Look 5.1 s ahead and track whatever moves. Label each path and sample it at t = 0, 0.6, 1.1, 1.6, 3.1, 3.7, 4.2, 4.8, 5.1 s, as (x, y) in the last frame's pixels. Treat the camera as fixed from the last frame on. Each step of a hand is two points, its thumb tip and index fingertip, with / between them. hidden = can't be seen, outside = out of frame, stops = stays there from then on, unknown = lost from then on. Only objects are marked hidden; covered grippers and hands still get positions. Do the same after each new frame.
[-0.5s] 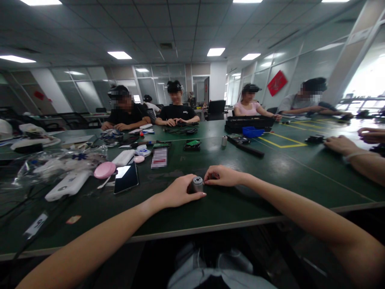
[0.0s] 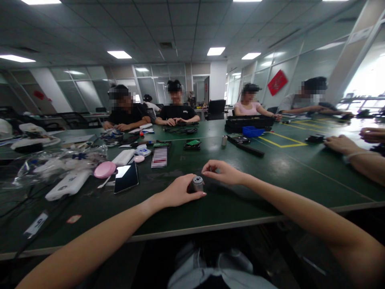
right hand: (204, 175)/(203, 175) (202, 181)/(199, 180) (202, 180)/(201, 180) (202, 180)/(201, 180) (200, 180)/(198, 178) stops

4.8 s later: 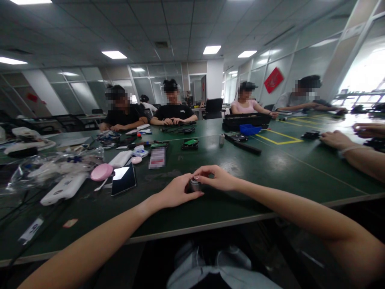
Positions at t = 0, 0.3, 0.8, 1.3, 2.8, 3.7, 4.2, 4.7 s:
right hand: (196, 180)/(192, 178) (197, 179)/(193, 178) (198, 175)/(194, 175) (202, 173)/(202, 173) (198, 176)/(196, 175) (197, 177)/(194, 176) (198, 172)/(196, 173) (205, 182)/(203, 179)

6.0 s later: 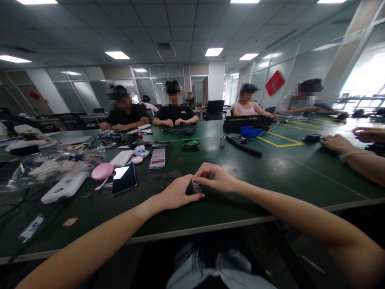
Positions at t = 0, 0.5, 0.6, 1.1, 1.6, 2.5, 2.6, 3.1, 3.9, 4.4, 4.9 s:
right hand: (197, 181)/(194, 179) (197, 181)/(194, 180) (197, 181)/(194, 180) (202, 170)/(201, 170) (204, 183)/(203, 180) (199, 182)/(198, 180) (199, 182)/(198, 180) (198, 180)/(197, 178) (197, 179)/(194, 178) stops

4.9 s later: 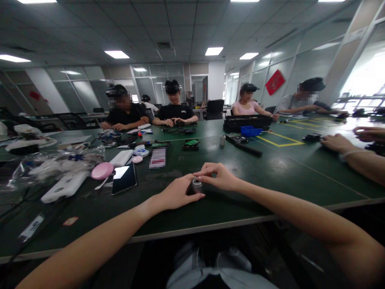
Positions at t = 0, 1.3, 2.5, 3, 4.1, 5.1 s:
right hand: (199, 180)/(193, 175) (198, 182)/(193, 178) (212, 187)/(209, 183) (204, 173)/(204, 174) (195, 180)/(195, 180) (213, 185)/(210, 182)

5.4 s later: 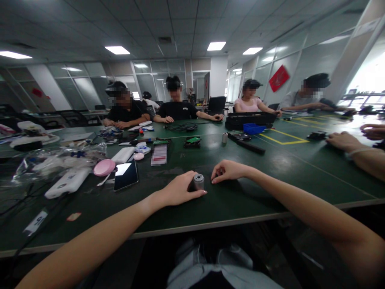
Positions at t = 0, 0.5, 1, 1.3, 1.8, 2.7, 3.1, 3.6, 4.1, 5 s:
right hand: (214, 184)/(212, 181) (200, 172)/(199, 171) (198, 177)/(197, 175) (197, 178)/(196, 178) (199, 173)/(198, 172) (214, 186)/(212, 182) (211, 178)/(210, 176) (198, 178)/(196, 177) (199, 174)/(197, 174) (198, 177)/(195, 176)

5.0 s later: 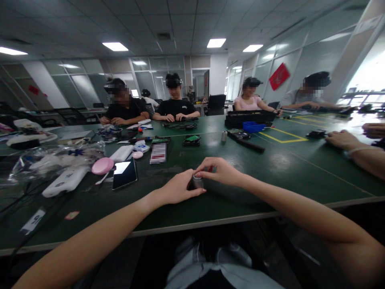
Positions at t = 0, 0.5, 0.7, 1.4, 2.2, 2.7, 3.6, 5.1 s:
right hand: (198, 176)/(195, 174) (205, 165)/(203, 165) (210, 168)/(210, 168) (213, 176)/(214, 173) (200, 172)/(199, 171) (199, 173)/(197, 173) (201, 169)/(201, 169) (197, 173)/(197, 172)

